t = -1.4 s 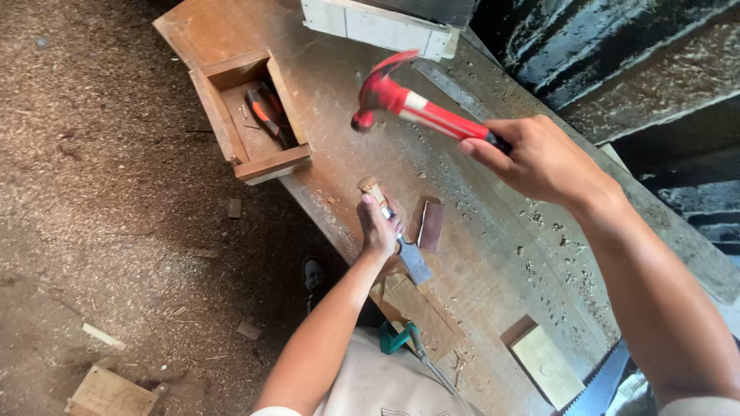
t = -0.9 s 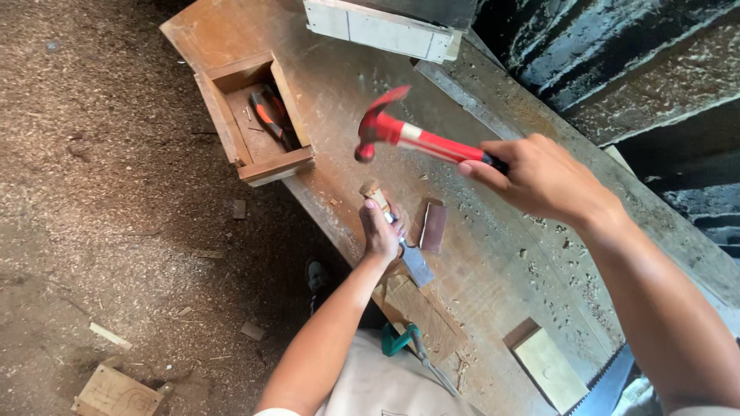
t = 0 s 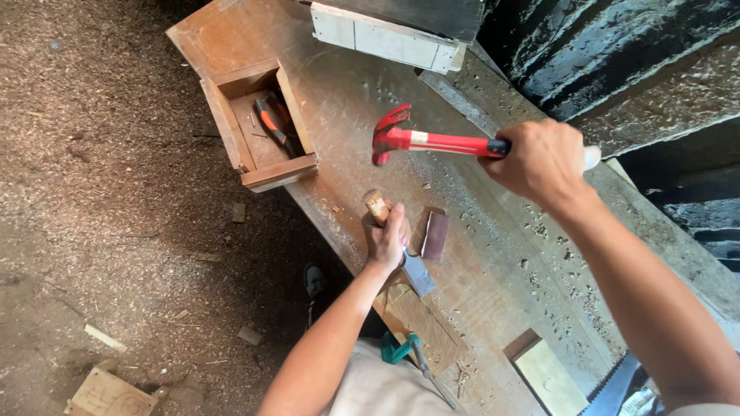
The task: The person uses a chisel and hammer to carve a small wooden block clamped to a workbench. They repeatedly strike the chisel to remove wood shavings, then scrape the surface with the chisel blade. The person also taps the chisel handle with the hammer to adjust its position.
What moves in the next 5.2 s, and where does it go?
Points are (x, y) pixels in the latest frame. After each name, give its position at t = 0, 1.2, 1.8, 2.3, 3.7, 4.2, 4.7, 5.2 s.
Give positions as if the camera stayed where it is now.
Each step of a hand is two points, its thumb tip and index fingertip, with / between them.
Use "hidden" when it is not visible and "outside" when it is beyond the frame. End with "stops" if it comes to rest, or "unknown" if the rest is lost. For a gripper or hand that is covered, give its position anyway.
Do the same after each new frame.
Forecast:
red claw hammer: (460, 144) (437, 120) (442, 138) (448, 131) (413, 124) (407, 103) (403, 108) (404, 101)
left hand: (402, 206)/(392, 224) (405, 204)/(398, 218) (405, 204)/(397, 220) (403, 201)/(394, 216) stops
right hand: (490, 151)/(507, 155) (477, 129)/(489, 127) (485, 144)/(497, 140) (487, 139)/(500, 137) (443, 120)/(452, 119) (431, 111)/(449, 110) (436, 118)/(447, 117) (437, 111)/(454, 110)

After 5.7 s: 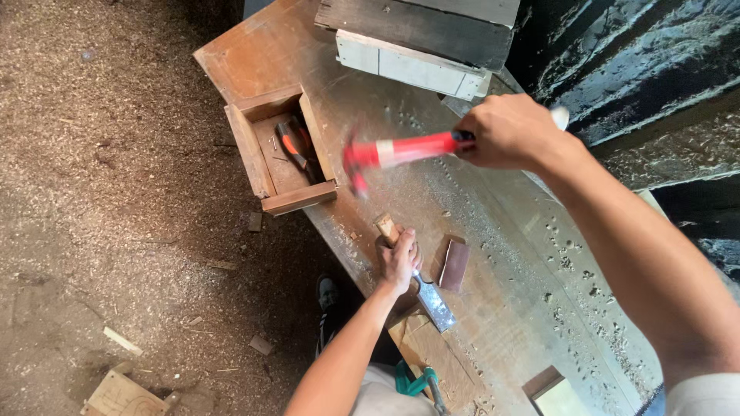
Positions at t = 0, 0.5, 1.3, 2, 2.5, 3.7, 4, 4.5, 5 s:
red claw hammer: (425, 146) (432, 164) (435, 120) (431, 211) (428, 236) (373, 262) (368, 278) (354, 258) (327, 226)
wood-handled chisel: (413, 272) (415, 273) (411, 277) (401, 266) (392, 270) (382, 274) (378, 284) (384, 282) (383, 279)
left hand: (411, 230)/(406, 246) (413, 232)/(407, 245) (407, 233)/(403, 245) (392, 227)/(393, 243) (371, 222)/(393, 238) (385, 263)/(399, 256) (380, 276)/(402, 251) (366, 255)/(372, 252) (346, 217)/(343, 221)
right hand: (466, 154)/(470, 151) (473, 160)/(471, 155) (464, 147)/(476, 135) (440, 259)/(438, 248) (425, 293)/(425, 280) (371, 282)/(390, 262) (363, 268)/(384, 253) (361, 263)/(374, 266) (350, 249)/(375, 262)

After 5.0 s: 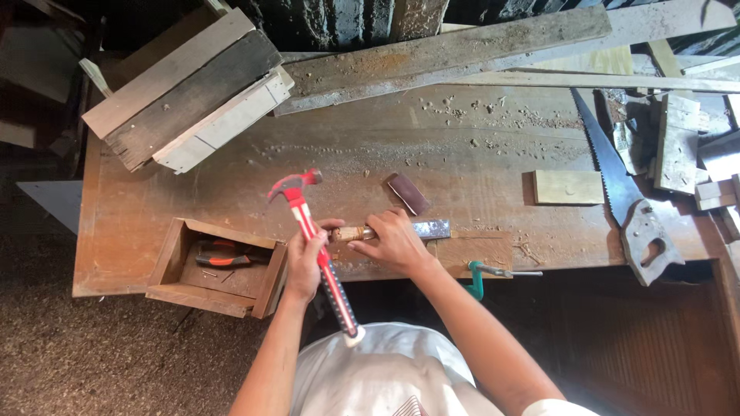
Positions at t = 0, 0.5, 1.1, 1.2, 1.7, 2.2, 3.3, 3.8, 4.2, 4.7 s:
red claw hammer: (320, 254) (316, 251) (283, 272) (290, 275) (292, 274) (288, 274) (280, 280) (280, 281) (293, 281) (289, 283)
left hand: (322, 234)/(324, 238) (321, 236)/(325, 240) (280, 259)/(294, 270) (298, 261)/(306, 275) (292, 256)/(301, 276) (282, 261)/(294, 278) (276, 266)/(288, 281) (280, 265)/(292, 285) (290, 262)/(299, 286) (281, 264)/(294, 282)
right hand: (351, 246)/(372, 231) (341, 228)/(348, 223) (342, 219)/(350, 219) (343, 218)/(351, 219) (342, 224)/(346, 220) stops

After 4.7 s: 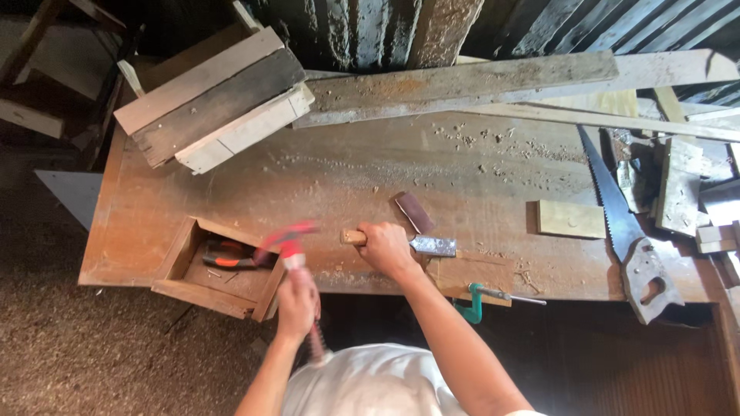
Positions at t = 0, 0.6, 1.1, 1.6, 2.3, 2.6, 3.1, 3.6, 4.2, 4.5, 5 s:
left hand: (298, 269)/(308, 288) (299, 263)/(309, 282) (308, 263)/(316, 284) (303, 263)/(313, 282) (311, 262)/(317, 284) (308, 259)/(315, 281) (313, 259)/(318, 281) (302, 261)/(314, 281) (299, 258)/(311, 276) stops

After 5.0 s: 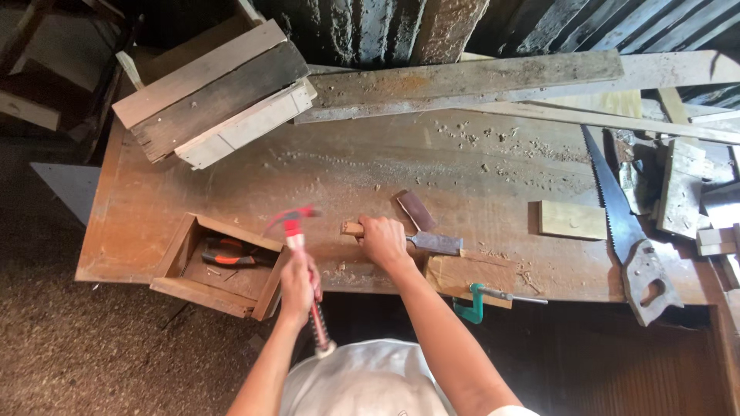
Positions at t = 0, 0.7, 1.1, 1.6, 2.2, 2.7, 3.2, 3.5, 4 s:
left hand: (300, 252)/(314, 271) (299, 242)/(309, 264) (314, 250)/(319, 273) (300, 244)/(314, 264) (307, 242)/(321, 264) (315, 243)/(326, 264) (301, 246)/(315, 266) (298, 244)/(308, 265) (316, 245)/(325, 266)

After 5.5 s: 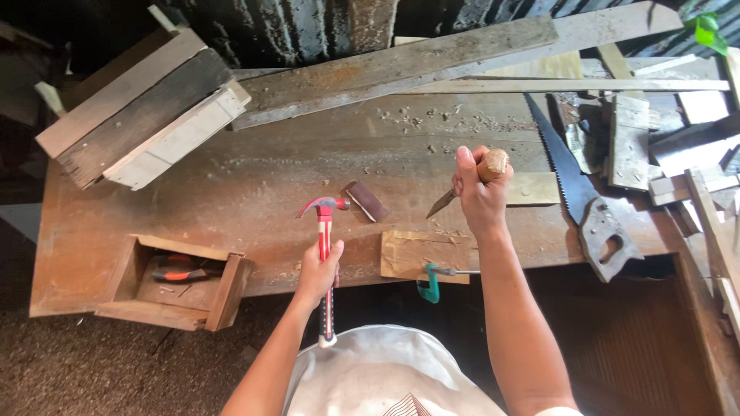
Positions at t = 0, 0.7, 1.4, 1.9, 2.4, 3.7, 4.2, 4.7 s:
red claw hammer: (326, 261) (351, 236) (332, 209) (338, 222) (335, 217) (339, 224) (331, 212) (334, 232)
wood-handled chisel: (465, 186) (492, 174) (474, 161) stops
left hand: (340, 242)/(336, 256) (368, 226)/(360, 224) (348, 199)/(343, 208) (362, 213)/(357, 218) (363, 199)/(355, 205) (367, 208)/(359, 216) (360, 207)/(348, 215) (365, 209)/(352, 222)
right hand: (462, 150)/(469, 171) (482, 157)/(494, 152) (473, 240)/(472, 232) (471, 240)/(474, 235) stops

